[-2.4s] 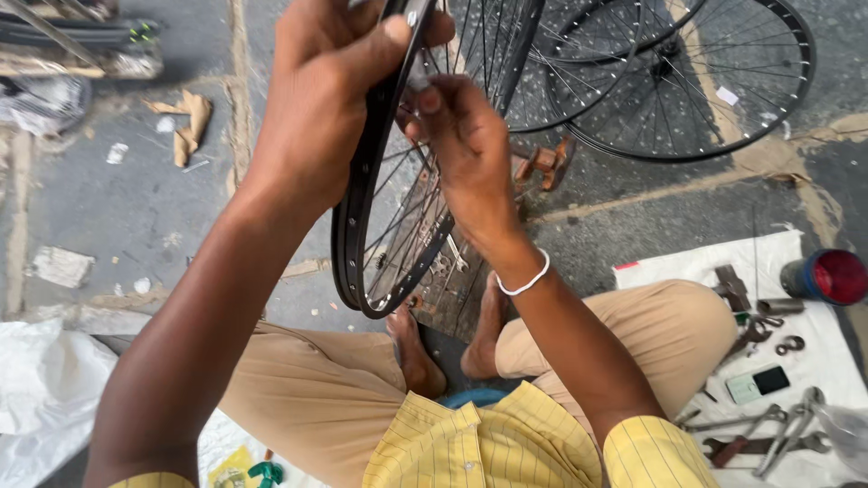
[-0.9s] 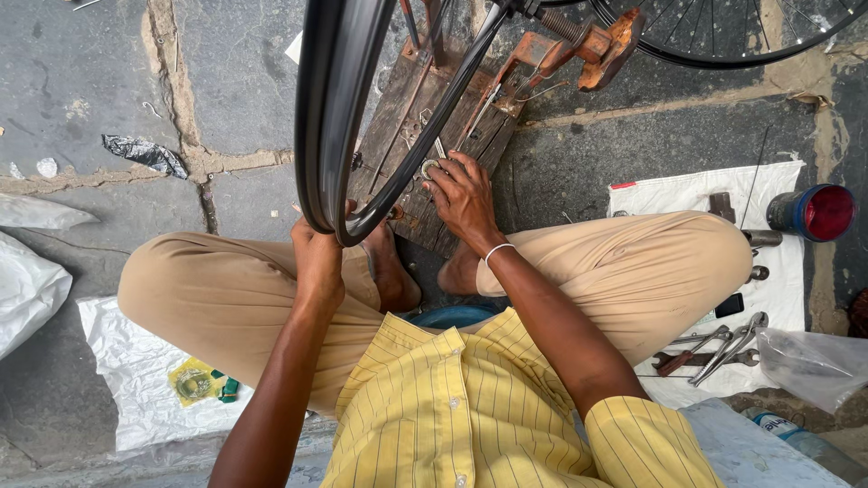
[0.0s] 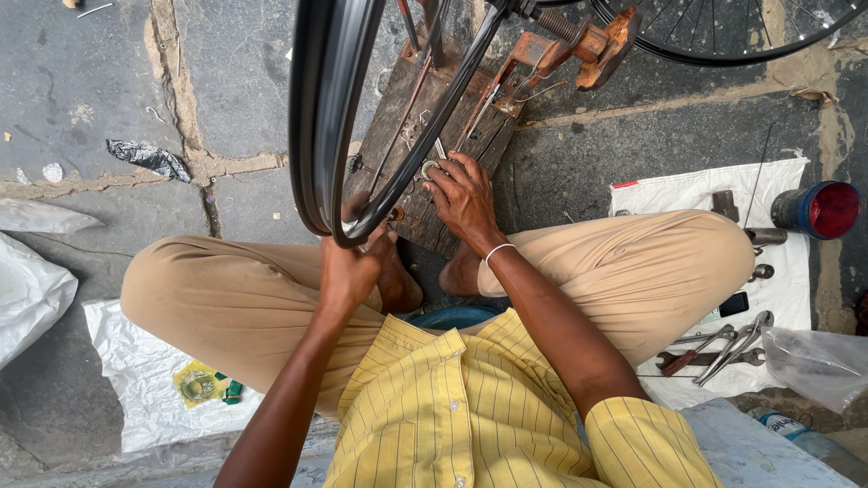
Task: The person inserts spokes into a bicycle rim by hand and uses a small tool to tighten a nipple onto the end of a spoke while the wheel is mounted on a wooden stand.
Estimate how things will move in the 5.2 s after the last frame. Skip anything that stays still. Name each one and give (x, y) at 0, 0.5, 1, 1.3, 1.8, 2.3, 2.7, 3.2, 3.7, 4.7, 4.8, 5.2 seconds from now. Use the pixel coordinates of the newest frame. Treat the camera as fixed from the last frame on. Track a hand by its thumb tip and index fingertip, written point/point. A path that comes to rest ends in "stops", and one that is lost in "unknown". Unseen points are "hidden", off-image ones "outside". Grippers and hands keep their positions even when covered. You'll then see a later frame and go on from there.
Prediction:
black spoked bicycle wheel: (382, 88) (390, 83) (379, 68) (405, 52) (377, 85) (383, 79) (390, 78) (393, 80) outside outside outside outside
small round metal spoke key: (430, 169) (433, 170) (427, 170) (433, 171) (427, 169) (427, 171) (431, 167) (429, 174) (375, 177) hidden hidden hidden
left hand: (393, 233)/(367, 197) (391, 220)/(368, 200) (334, 225)/(318, 219) (375, 48)/outside (379, 240)/(347, 212) (329, 249)/(312, 236) (353, 218)/(306, 188) (376, 227)/(362, 211) (370, 234)/(286, 166) (408, 162)/(342, 20) (422, 163)/(337, 49) (430, 152)/outside
right hand: (429, 185)/(431, 173) (429, 185)/(431, 172) (428, 184)/(428, 170) (430, 185)/(432, 173) (425, 187)/(427, 174) (427, 185)/(429, 172) (429, 185)/(431, 171) (426, 188)/(429, 174) (363, 209)/(346, 185) (408, 91)/outside (433, 95)/outside (404, 71)/(421, 18)

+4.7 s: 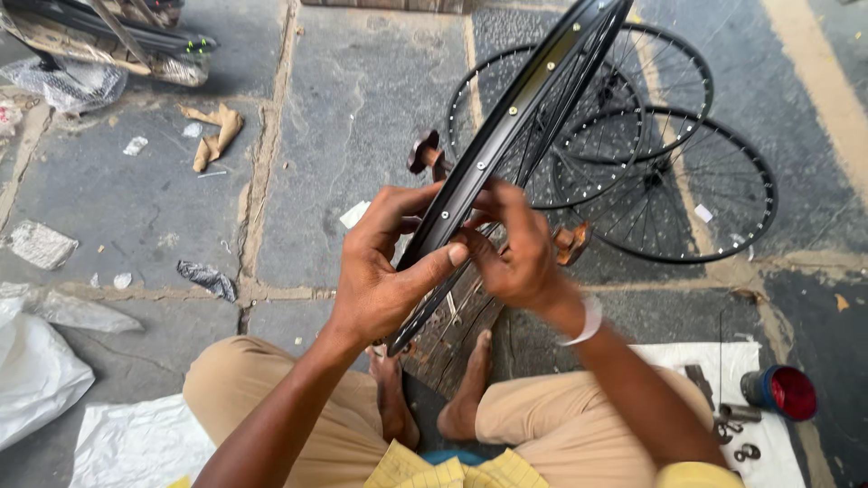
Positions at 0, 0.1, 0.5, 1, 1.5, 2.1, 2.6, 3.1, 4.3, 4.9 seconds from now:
black spoked bicycle wheel: (513, 156) (509, 163) (515, 165) (487, 171) (487, 221) (548, 194) (546, 196) (503, 197) (467, 209) (493, 220)
small round metal spoke key: hidden hidden hidden (504, 179) (494, 332) hidden hidden (414, 357) (395, 356) (416, 356)
left hand: (459, 256)/(439, 195) (466, 258)/(433, 206) (472, 251)/(433, 180) (452, 236)/(429, 175) (407, 239)/(402, 250) (443, 288)/(416, 300) (442, 288)/(420, 297) (445, 290)/(420, 304) (439, 290)/(414, 304) (434, 287)/(421, 291)
right hand: (459, 230)/(464, 183) (472, 233)/(444, 183) (457, 221)/(468, 201) (500, 207)/(512, 194) (494, 330)/(492, 330) (474, 338)/(476, 342) (473, 337)/(473, 342) (395, 355)/(403, 345) (377, 340)/(401, 352) (409, 353)/(413, 341)

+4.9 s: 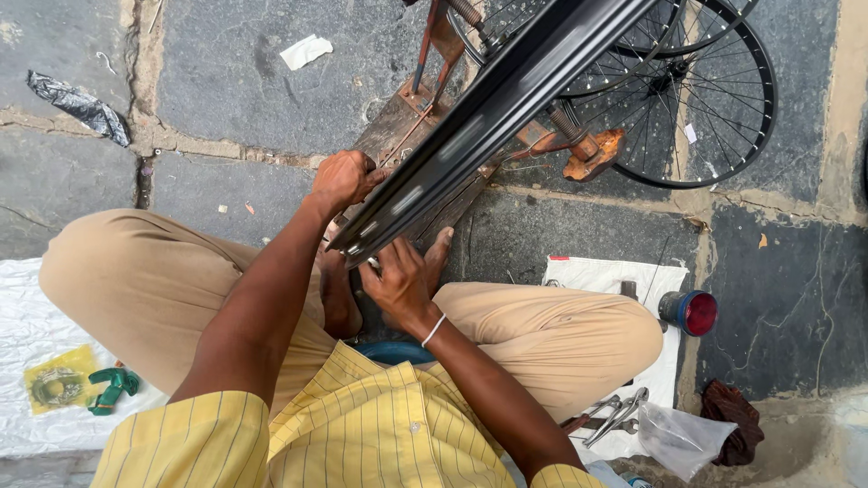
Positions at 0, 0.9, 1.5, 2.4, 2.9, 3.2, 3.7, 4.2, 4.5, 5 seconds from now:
black spoked bicycle wheel: (495, 108) (506, 75) (572, 85) (528, 104) (398, 101) (364, 102) (353, 97) (364, 101) (366, 103) (382, 106)
small round metal spoke key: (373, 263) (410, 220) (480, 178) (555, 134) hidden hidden hidden hidden hidden hidden
left hand: (390, 172)/(370, 173) (332, 50)/(360, 58) (415, 199)/(404, 187) (365, 177)/(374, 144) (271, 213)/(278, 211) (293, 238)/(294, 230) (329, 257)/(315, 232) (348, 250)/(322, 227) (347, 251)/(321, 228) (337, 257)/(321, 243)
right hand: (364, 257)/(371, 246) (411, 235)/(420, 203) (438, 229)/(456, 186) (542, 166)/(530, 159) (376, 194)/(392, 225) (374, 195)/(394, 226) (370, 194)/(390, 224) stops

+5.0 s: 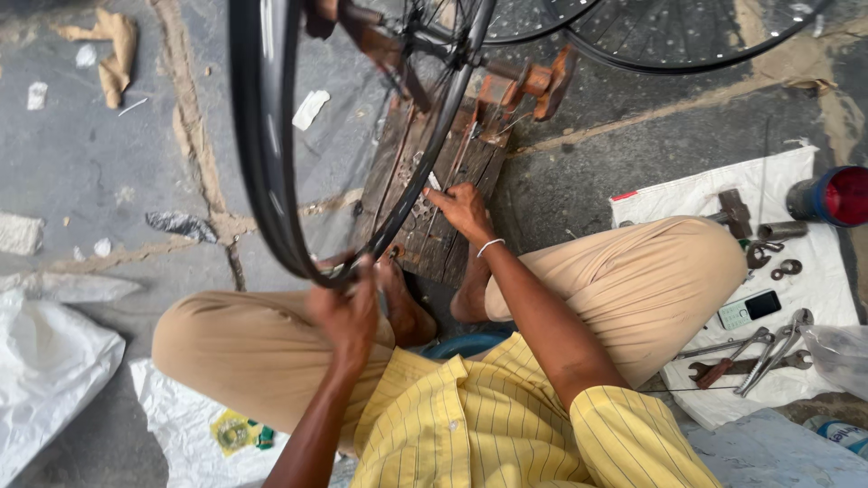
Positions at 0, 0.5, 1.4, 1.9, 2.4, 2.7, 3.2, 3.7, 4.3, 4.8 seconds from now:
black spoked bicycle wheel: (355, 115) (385, 117) (369, 121) (372, 124) (361, 125) (383, 118) (405, 74) (413, 16) (433, 22) (420, 103)
left hand: (366, 258)/(356, 250) (274, 145)/(188, 82) (379, 269)/(361, 254) (323, 242)/(285, 226) (372, 270)/(360, 258) (370, 272)/(357, 258) (352, 277)/(287, 224) (314, 243)/(245, 177) (319, 161)/(237, 62) (266, 237)/(295, 228)
right hand: (426, 193)/(455, 211) (435, 193)/(459, 213) (431, 195)/(457, 217) (431, 195)/(457, 216) (430, 195)/(457, 216) (438, 206)/(463, 221) (334, 260)/(314, 226) (291, 204)/(313, 167) (447, 101)/(453, 79) (450, 189)/(477, 205)

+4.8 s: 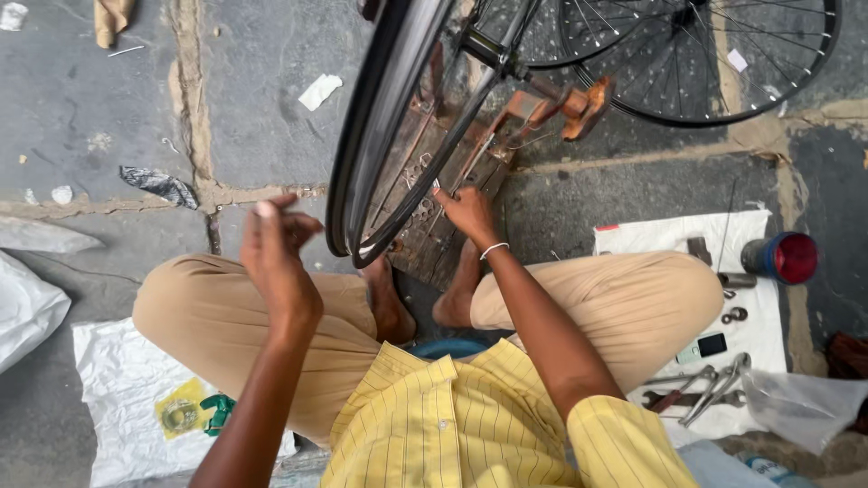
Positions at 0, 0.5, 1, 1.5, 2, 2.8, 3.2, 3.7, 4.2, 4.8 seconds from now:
black spoked bicycle wheel: (427, 102) (418, 118) (418, 120) (415, 114) (445, 109) (425, 115) (425, 87) (474, 23) stops
rusty orange clamp screw knob: (587, 108) (587, 108) (587, 108) (587, 108) (587, 108) (587, 108) (587, 108) (587, 108) (575, 90) (544, 56)
dark brown clamp screw knob: hidden hidden hidden hidden hidden hidden hidden hidden outside (399, 8)
left hand: (263, 211)/(292, 206) (384, 261)/(372, 242) (390, 254)/(372, 238) (360, 262)/(334, 253) (437, 76)/outside (393, 254)/(378, 236) (387, 256)/(364, 230) (166, 256)/(167, 237) outside outside
right hand: (436, 191)/(460, 210) (436, 189)/(459, 215) (435, 190)/(459, 216) (432, 190)/(458, 214) (438, 192)/(463, 214) (438, 188)/(462, 214) (529, 167)/(522, 171) (596, 82)/(566, 105) (612, 89)/(610, 93) (592, 80)/(589, 77)

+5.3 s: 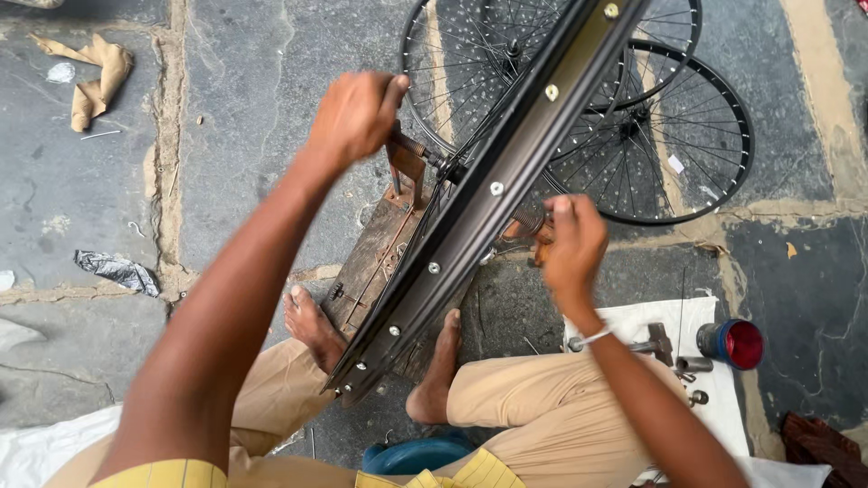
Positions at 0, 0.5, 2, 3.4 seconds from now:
black spoked bicycle wheel: (481, 183) (464, 192) (421, 169) (498, 275)
rusty orange clamp screw knob: (545, 239) (559, 255) (626, 348) hidden
dark brown clamp screw knob: (380, 115) (372, 137) (342, 125) hidden
left hand: (406, 82)/(388, 113) (386, 94)/(385, 101) (320, 90)/(314, 143) (497, 317)/(542, 148)
right hand: (564, 199)/(549, 208) (558, 208)/(541, 225) (573, 206)/(656, 187) (575, 189)/(648, 145)

